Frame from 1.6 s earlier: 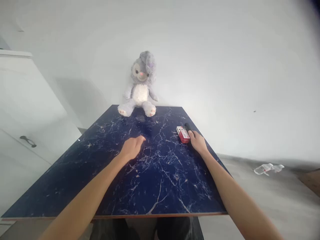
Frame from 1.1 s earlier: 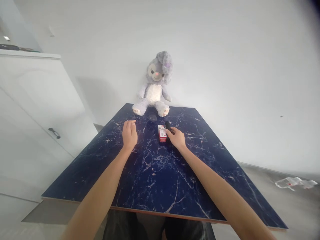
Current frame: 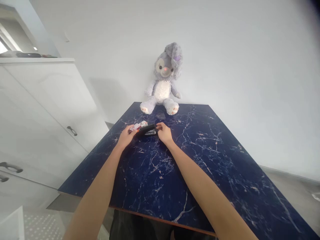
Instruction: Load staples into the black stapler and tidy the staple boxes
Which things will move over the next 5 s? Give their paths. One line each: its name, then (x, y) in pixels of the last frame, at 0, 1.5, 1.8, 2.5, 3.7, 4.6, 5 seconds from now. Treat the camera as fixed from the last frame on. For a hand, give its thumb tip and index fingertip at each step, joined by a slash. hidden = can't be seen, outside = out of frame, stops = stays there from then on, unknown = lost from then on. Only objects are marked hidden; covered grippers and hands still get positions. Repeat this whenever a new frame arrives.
red and white staple box: (135, 127) (136, 128) (135, 127) (147, 126) (148, 130) stops
left hand: (136, 130)/(135, 125) (127, 130)/(124, 130) (132, 130)/(132, 127) (143, 129)/(144, 124) (146, 133)/(147, 128) (148, 134)/(147, 129) (148, 134)/(148, 128)
right hand: (161, 132)/(156, 126) (163, 132)/(159, 129) (165, 129)/(162, 127) (160, 126)/(159, 123) (157, 128)/(156, 126) stops

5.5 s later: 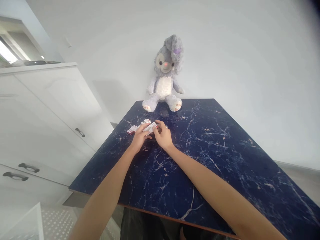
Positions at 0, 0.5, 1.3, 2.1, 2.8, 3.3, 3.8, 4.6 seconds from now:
black stapler: hidden hidden (149, 129) (149, 130) (148, 129) (148, 129) (147, 129) (165, 137)
white box with stapler picture: (146, 122) (146, 122) (146, 122) (146, 122) (144, 123) (159, 122) (156, 129) (172, 146)
red and white staple box: (150, 127) (153, 127) hidden (135, 130) (167, 136) stops
left hand: (150, 132)/(150, 124) (149, 130)/(150, 125) (144, 134)/(143, 125) (134, 133)/(136, 128) (132, 128)/(134, 128) (135, 134)/(138, 129) (145, 133)/(148, 128) (164, 146)/(168, 138)
right hand: (155, 128)/(155, 122) (157, 126)/(156, 123) (160, 131)/(167, 119) (160, 131)/(163, 120) (151, 121)/(147, 118) (159, 124)/(162, 119) (156, 134)/(156, 125) (177, 151)/(172, 144)

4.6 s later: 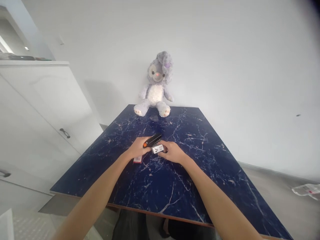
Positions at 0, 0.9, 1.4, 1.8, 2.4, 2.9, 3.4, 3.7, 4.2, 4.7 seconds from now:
black stapler: (153, 141) (157, 148) (157, 147) (158, 148) stops
white box with stapler picture: (158, 149) (158, 159) stops
red and white staple box: (154, 140) (154, 140) (154, 140) (154, 140) (154, 140) (154, 140) (154, 140) (149, 133) (158, 143) (145, 138)
left hand: (151, 149)/(155, 141) (147, 143)/(149, 146) (147, 143)/(150, 138) (148, 143)/(149, 137) (148, 143)/(149, 139) (146, 140)/(148, 142) (147, 142)/(151, 141) (143, 136)/(145, 134) (149, 139)/(153, 138) (138, 137)/(139, 137)
right hand: (161, 153)/(157, 147) (165, 150)/(168, 151) (165, 151)/(168, 150) (166, 151)/(168, 150) (165, 150)/(168, 150) (177, 151)/(175, 149) (176, 151)/(173, 148) (173, 147)/(172, 140) (162, 149)/(161, 136) (169, 143)/(166, 136)

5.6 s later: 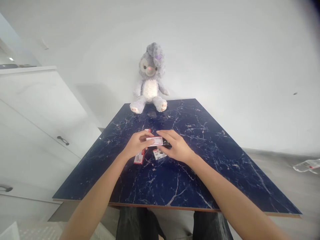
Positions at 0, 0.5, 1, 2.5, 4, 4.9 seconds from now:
red and white staple box: (154, 141) (156, 140) (151, 139) hidden (129, 143) (129, 143)
red and white staple box: (139, 158) (139, 158) (139, 158) (154, 135) (145, 132) (153, 137)
left hand: (153, 140)/(153, 137) (150, 142)/(154, 135) (153, 142)/(152, 134) (147, 135)/(149, 132) (141, 129)/(141, 126) (154, 140)/(152, 136)
right hand: (160, 146)/(156, 132) (161, 144)/(159, 133) (160, 143)/(158, 131) (157, 139)/(156, 128) (159, 138)/(156, 132) (162, 130)/(162, 132)

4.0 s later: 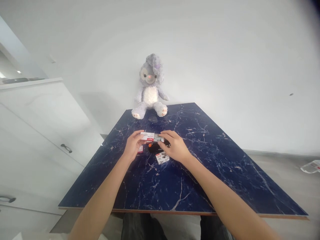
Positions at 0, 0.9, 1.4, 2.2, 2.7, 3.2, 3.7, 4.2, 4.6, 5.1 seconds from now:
black stapler: (156, 147) (156, 147) (156, 147) (160, 144) stops
red and white staple box: (147, 137) (156, 141) (149, 163) stops
silver strip of staples: (158, 137) (161, 133) (181, 133) (173, 145) (171, 145) (175, 139) (174, 138) (171, 144) hidden hidden
left hand: (143, 134)/(144, 131) (157, 145)/(154, 141) (152, 143)/(149, 147) (155, 146)/(155, 142) stops
right hand: (161, 142)/(158, 136) (164, 134)/(164, 136) (181, 135)/(183, 134) (174, 144)/(175, 144) (175, 145)/(174, 147) (177, 137)/(173, 136) (175, 137)/(176, 137) (173, 145)/(173, 144) (175, 144)/(171, 141) (174, 145)/(171, 145)

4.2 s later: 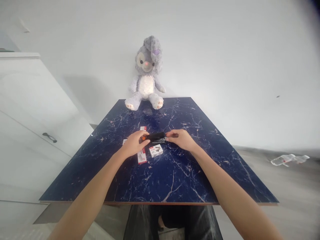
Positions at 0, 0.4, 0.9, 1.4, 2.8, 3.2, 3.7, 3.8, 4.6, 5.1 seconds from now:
black stapler: (155, 137) (155, 138) (154, 138) (154, 138) (162, 138) stops
white box with stapler picture: (156, 151) (156, 151) (156, 151) (156, 151) (156, 151) (156, 151) (158, 166) (156, 163) (152, 123) (154, 133)
red and white staple box: (143, 129) (143, 129) (143, 129) (143, 129) (143, 129) (143, 129) (143, 129) (143, 129) (135, 135) (139, 131)
red and white staple box: (125, 141) (125, 141) (125, 141) (125, 141) (131, 147) (141, 150) (144, 140) (145, 139) (157, 147) (157, 147)
red and white staple box: (142, 157) (142, 157) (142, 157) (142, 157) (142, 157) (142, 157) (147, 147) (147, 146) (157, 152) (157, 152)
left hand: (149, 141)/(149, 137) (149, 140)/(149, 137) (149, 140)/(149, 137) (149, 142)/(149, 136) (138, 142)/(139, 139) (142, 162)/(149, 140) (147, 150)/(149, 132) (148, 150)/(150, 133) (146, 135)/(144, 124) (143, 135)/(143, 129)
right hand: (167, 139)/(167, 138) (169, 138)/(166, 136) (168, 140)/(165, 139) (169, 140)/(167, 138) (169, 139)/(164, 133) (170, 151)/(171, 149) (162, 176)/(158, 161) (158, 174)/(157, 160) (150, 126)/(157, 122) (172, 127)/(170, 126)

